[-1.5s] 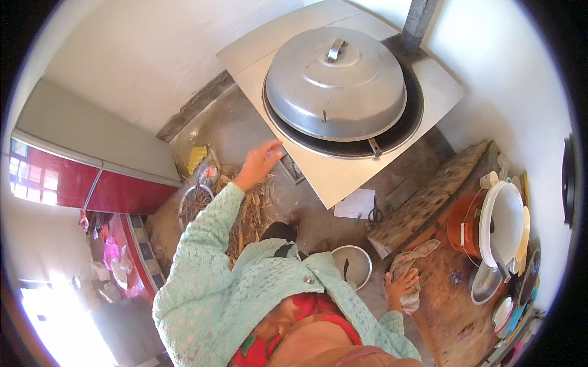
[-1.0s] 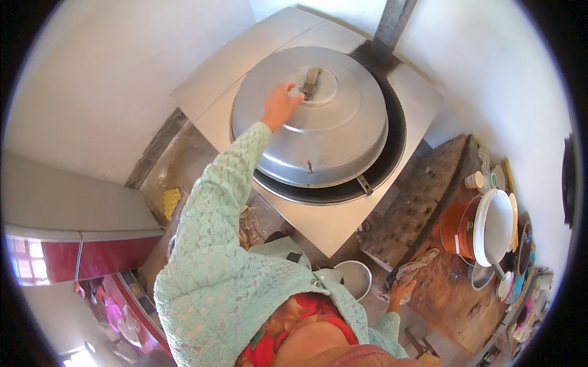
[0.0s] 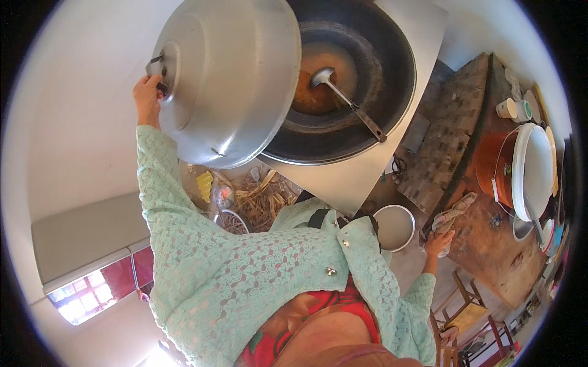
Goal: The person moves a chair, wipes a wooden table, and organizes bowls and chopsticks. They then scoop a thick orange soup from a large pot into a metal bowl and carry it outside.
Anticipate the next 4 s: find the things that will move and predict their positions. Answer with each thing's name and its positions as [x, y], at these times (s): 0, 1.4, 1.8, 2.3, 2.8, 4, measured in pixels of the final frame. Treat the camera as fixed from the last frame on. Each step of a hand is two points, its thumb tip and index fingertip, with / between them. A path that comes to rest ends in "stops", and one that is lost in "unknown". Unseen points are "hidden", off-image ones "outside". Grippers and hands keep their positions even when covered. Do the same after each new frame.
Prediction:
large aluminum wok lid: [225, 81] [233, 71] [233, 63] stops
beige dishcloth: [449, 218] [452, 220] [447, 218] [446, 208] [443, 204] [397, 283]
left hand: [160, 74]/[159, 78] [195, 55]/[193, 59] [191, 46]/[186, 48] [341, 140]/[342, 122] [366, 202]/[374, 187] [380, 218]/[389, 205]
right hand: [433, 233]/[449, 228] [431, 237]/[446, 232] [428, 233]/[445, 228] [427, 227]/[446, 222] [424, 227]/[442, 221] [401, 310]/[404, 295]

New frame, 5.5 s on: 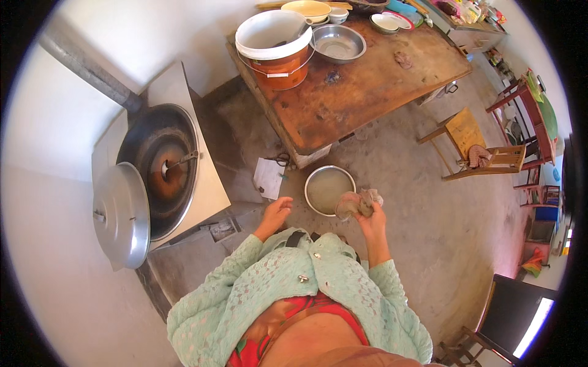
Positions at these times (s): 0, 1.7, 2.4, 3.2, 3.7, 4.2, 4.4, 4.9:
beige dishcloth: [358, 204] [319, 111] stops
white ceramic bowl: [385, 22] [385, 22] [385, 22] [384, 24] [383, 22] [366, 18] [359, 24] [357, 25]
left hand: [288, 211]/[292, 200] [344, 127]/[342, 120] [358, 102]/[348, 92] [358, 107]/[348, 96] unknown
right hand: [373, 199]/[367, 190] [396, 186]/[391, 189] [400, 43]/[401, 39] [391, 38]/[391, 36] [391, 28]/[391, 26] [377, 31]/[377, 26] [368, 36]/[368, 32] [364, 37]/[364, 34]

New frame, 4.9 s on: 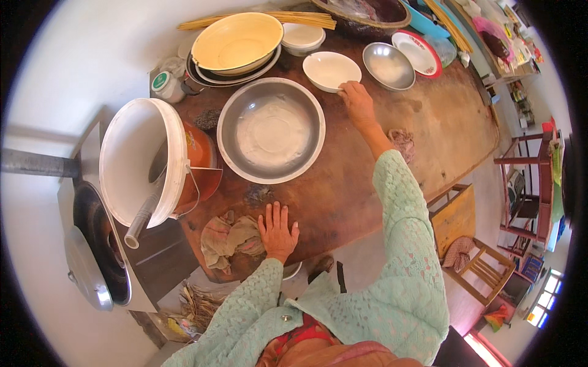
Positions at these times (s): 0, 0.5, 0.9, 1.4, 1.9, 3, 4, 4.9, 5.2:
beige dishcloth: [231, 240] [231, 240] [231, 240] [231, 240] [231, 240] [231, 240] [213, 232] [212, 307] [198, 318]
small pink rag: [401, 145] [401, 145] [396, 122] [352, 141] [392, 104] [298, 296] [246, 232] stops
small steel bowl: [389, 66] [389, 66] [389, 66] [389, 66] [404, 69] [212, 339] [151, 364] outside outside
right hand: [341, 94]/[342, 89] [363, 123]/[368, 101] [389, 130]/[393, 121] [361, 138]/[357, 129] [406, 87]/[400, 90] [290, 284]/[295, 286] [237, 204]/[223, 192] [223, 313]/[212, 312] [203, 315]/[185, 314]

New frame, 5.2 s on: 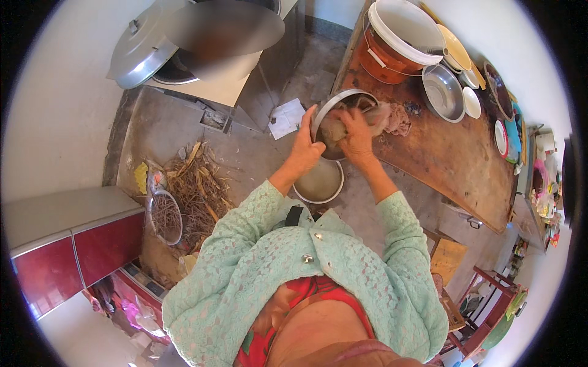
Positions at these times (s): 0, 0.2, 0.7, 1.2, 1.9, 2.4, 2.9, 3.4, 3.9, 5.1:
beige dishcloth: [349, 127] [324, 173] [328, 161] [332, 157] [321, 107] hidden hidden hidden hidden hidden
small steel bowl: [344, 123] [340, 140] [352, 164] [310, 158] [185, 127] [180, 114] [170, 99] [165, 90] [161, 87] [186, 49]
long steel ladle: hidden hidden hidden hidden [212, 42] [210, 37] [228, 31] [237, 32] [212, 53] [193, 26]
left hand: [321, 144]/[316, 108] [309, 149]/[310, 119] [329, 160]/[332, 145] [275, 155]/[273, 136] [190, 151]/[184, 140] [187, 140]/[183, 132] [177, 127]/[177, 122] [169, 116]/[171, 114] [164, 110]/[167, 109] [181, 59]/[187, 66]
right hand: [338, 133]/[334, 115] [324, 171]/[317, 159] [346, 153]/[331, 135] [329, 155]/[332, 145] [337, 93]/[346, 81] [245, 46]/[245, 32] [258, 46]/[253, 37] [252, 44]/[254, 45] [233, 56]/[229, 61] [238, 32]/[236, 40]

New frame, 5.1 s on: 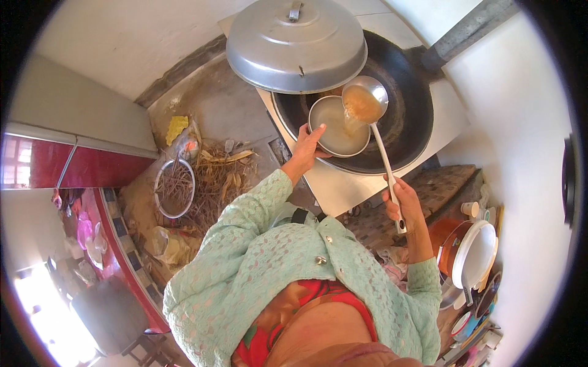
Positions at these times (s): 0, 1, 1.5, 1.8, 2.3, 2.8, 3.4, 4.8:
small steel bowl: [339, 127] [302, 136] [286, 144] [289, 144] [303, 145] [320, 141] [323, 127] [302, 142]
long steel ladle: [379, 145] [384, 127] [363, 117] [344, 123] [354, 142] [376, 146] [365, 141] [359, 138]
left hand: [323, 125]/[317, 125] [278, 141]/[280, 136] [262, 152]/[264, 144] [265, 150]/[267, 143] [277, 149]/[282, 142] [298, 142]/[299, 140] [301, 128]/[301, 127] [277, 147]/[281, 141]
right hand: [397, 183]/[387, 177] [382, 148]/[385, 143] [363, 134]/[364, 129] [356, 137]/[350, 134] [369, 162]/[361, 157] [390, 176]/[383, 167] [376, 191]/[379, 172] [374, 157]/[366, 151]

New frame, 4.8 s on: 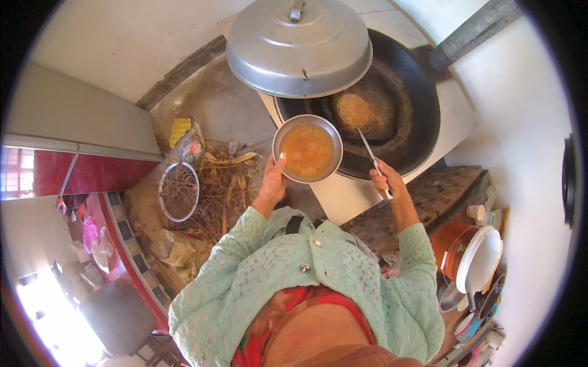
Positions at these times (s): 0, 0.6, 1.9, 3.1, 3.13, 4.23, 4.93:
small steel bowl: [307, 149] [331, 143] [303, 147] [314, 151] [315, 152] [336, 138] [305, 149]
long steel ladle: [366, 144] [386, 153] [397, 129] [365, 147] [367, 149] [381, 156] [401, 133]
left hand: [282, 154]/[286, 147] [307, 145]/[312, 141] [279, 154]/[282, 147] [287, 155]/[295, 149] [288, 155]/[296, 149] [313, 139]/[317, 134] [279, 155]/[284, 148]
right hand: [381, 162]/[372, 156] [403, 185]/[395, 172] [393, 143]/[394, 144] [382, 172]/[374, 163] [384, 173]/[375, 164] [391, 202]/[391, 184] [395, 153]/[401, 144]

